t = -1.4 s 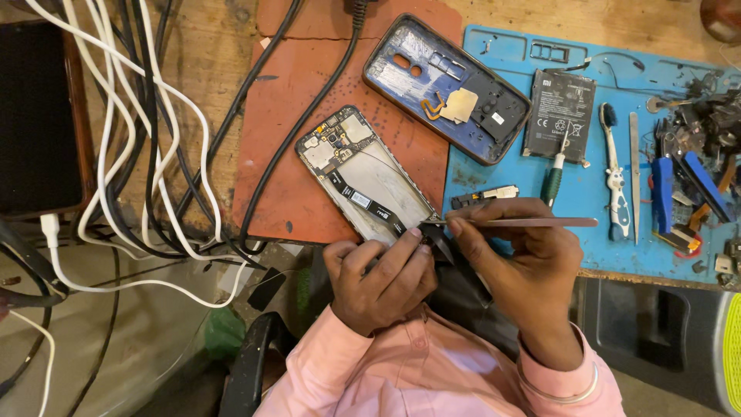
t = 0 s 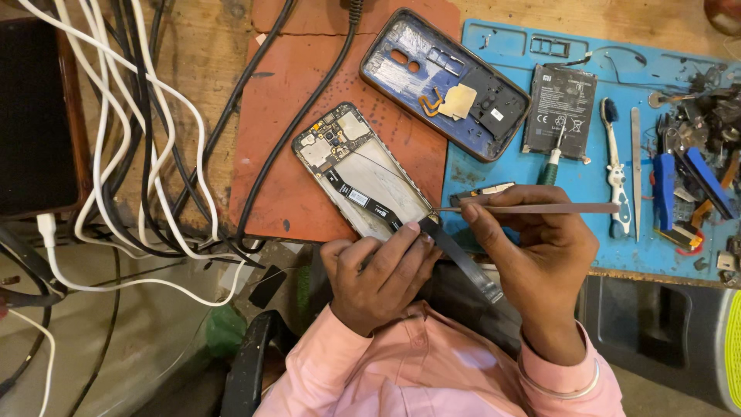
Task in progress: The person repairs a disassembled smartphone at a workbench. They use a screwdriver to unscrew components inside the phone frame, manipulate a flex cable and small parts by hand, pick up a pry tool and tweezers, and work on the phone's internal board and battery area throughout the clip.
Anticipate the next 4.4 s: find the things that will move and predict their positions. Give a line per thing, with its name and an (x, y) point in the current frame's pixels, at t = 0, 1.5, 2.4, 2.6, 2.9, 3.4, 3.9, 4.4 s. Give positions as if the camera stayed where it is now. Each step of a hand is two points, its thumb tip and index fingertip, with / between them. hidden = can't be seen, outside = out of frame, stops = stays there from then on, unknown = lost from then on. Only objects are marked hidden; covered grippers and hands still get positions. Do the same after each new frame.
metal tweezers: (533, 208) (465, 189) (536, 209) (540, 195) (484, 191) (460, 174) stops
left hand: (430, 250)/(427, 238) (428, 248)/(427, 239) (431, 254)/(429, 247) (433, 258)/(430, 242) (417, 259)/(426, 248) (412, 255)/(410, 242) (416, 249)/(414, 231) (421, 246)/(412, 228)
right hand: (475, 212)/(500, 193) (435, 215)/(448, 174) (527, 219)/(523, 191) (549, 212)/(553, 179) (497, 208)/(501, 186) (463, 232)/(455, 204) (452, 261)/(432, 227) (446, 259)/(436, 215)

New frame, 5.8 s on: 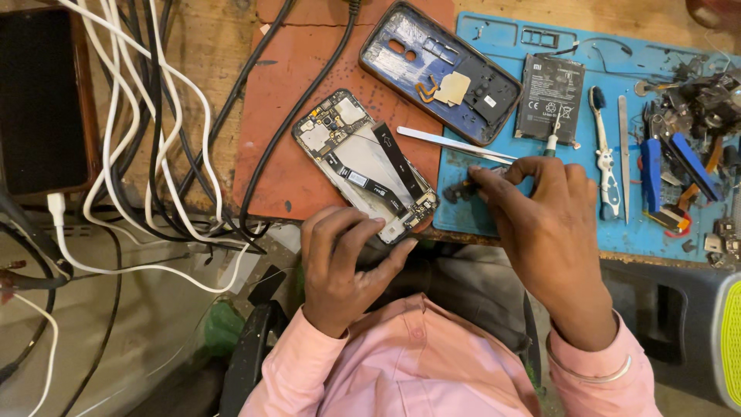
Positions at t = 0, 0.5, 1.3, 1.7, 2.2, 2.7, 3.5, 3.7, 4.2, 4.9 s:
black phone speaker module: (472, 185) (535, 188) (425, 216) (416, 212) (416, 210) (412, 210) (416, 204) (416, 205) (421, 202) (426, 191)
green-handled screwdriver: (549, 153) (549, 153) (549, 153) (549, 153) (549, 153) (549, 153) (549, 153) (549, 153) (549, 153) (614, 160)
left hand: (406, 239)/(378, 222) (412, 240)/(414, 222) (398, 245)/(375, 237) (403, 239)/(379, 233) (403, 238)/(383, 234) (406, 234)/(395, 228) (411, 238)/(404, 230) (408, 240)/(404, 231) (410, 240)/(412, 225) (413, 235)/(420, 217)
right hand: (490, 198)/(482, 170) (528, 207)/(550, 195) (441, 222)/(462, 184) (425, 219)/(445, 183) (423, 216)/(443, 183) (419, 215)/(437, 182) (428, 239)/(425, 195) (426, 236)/(424, 196) (490, 213)/(502, 194) (626, 183)/(650, 178)

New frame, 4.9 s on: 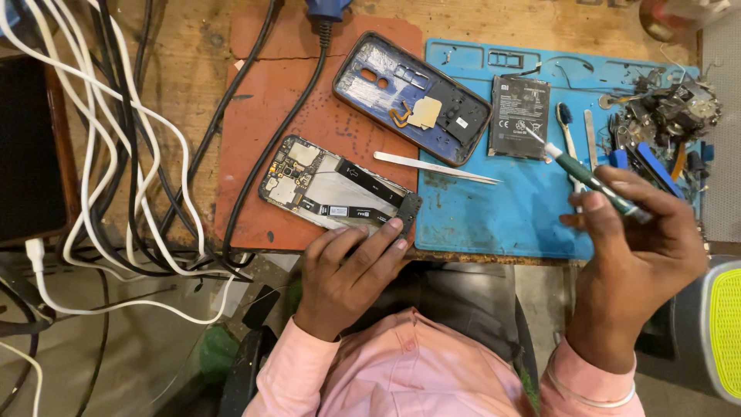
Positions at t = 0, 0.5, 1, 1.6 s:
green-handled screwdriver: (582, 175) (541, 150) (538, 148) (495, 163)
right hand: (595, 197)/(617, 191) (554, 154)/(620, 131) (550, 158)/(613, 134) (497, 164)/(562, 142)

